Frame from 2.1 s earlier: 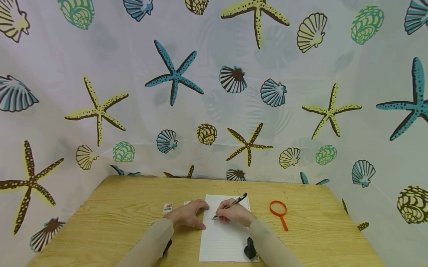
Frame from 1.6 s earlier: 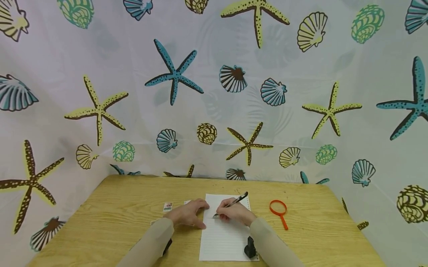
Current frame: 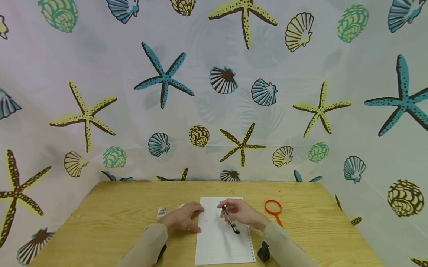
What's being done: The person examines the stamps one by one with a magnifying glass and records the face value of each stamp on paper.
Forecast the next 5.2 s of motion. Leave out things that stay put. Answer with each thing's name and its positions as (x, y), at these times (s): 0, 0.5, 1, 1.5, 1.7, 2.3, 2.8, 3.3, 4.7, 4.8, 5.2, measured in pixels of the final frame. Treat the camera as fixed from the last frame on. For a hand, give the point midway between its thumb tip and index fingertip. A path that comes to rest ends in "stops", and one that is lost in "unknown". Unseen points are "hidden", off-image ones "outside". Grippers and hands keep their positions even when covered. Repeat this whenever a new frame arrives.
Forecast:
black pen: (229, 218) (234, 217) (237, 218) (241, 218) (243, 217) (252, 214) (258, 219) stops
right hand: (211, 203) (214, 198) (217, 199) (222, 200) (224, 199) (233, 196) (238, 201) stops

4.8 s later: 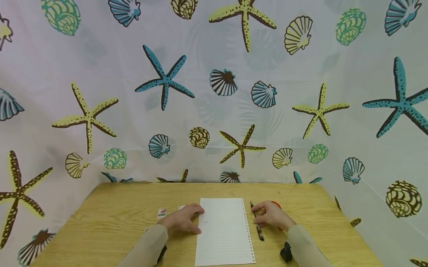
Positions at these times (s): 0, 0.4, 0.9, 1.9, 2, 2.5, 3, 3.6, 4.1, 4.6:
left hand: (194, 212) (194, 212) (193, 210) (172, 204) (171, 205) (166, 206) stops
right hand: (237, 206) (238, 205) (244, 202) (256, 208) (256, 210) (254, 211) (255, 212) (256, 211) (257, 208) (258, 206)

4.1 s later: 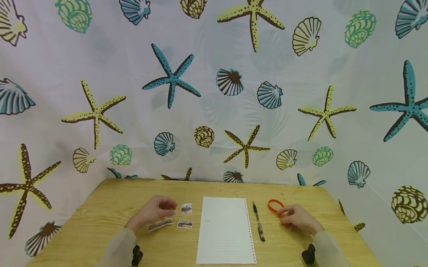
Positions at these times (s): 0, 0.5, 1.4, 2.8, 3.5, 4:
red magnifying glass: (279, 212) (279, 209) (276, 206) (249, 206) (228, 212) (218, 215)
left hand: (169, 200) (170, 201) (172, 203) (174, 210) stops
right hand: (260, 208) (261, 206) (257, 205) (234, 206) (217, 213) (209, 215)

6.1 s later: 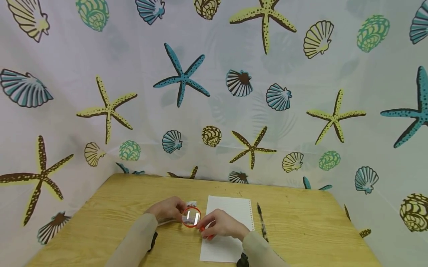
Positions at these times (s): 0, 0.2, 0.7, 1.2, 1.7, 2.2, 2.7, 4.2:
red magnifying glass: (197, 222) (196, 223) (196, 223) (196, 223) (195, 225) (200, 224) (209, 220) (240, 212)
left hand: (177, 210) (177, 209) (177, 209) (177, 210) (178, 210) (177, 210) (178, 209) (193, 202)
right hand: (190, 222) (190, 222) (189, 223) (189, 223) (189, 224) (192, 223) (199, 219) (225, 212)

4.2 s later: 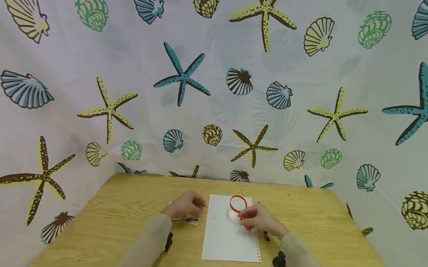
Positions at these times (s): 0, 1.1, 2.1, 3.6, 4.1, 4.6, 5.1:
red magnifying glass: (241, 211) (258, 208) (277, 215) (282, 216) stops
left hand: (194, 200) (206, 205) (204, 209) stops
right hand: (226, 210) (241, 207) (256, 211) (261, 213) (262, 211) (250, 208) (243, 210)

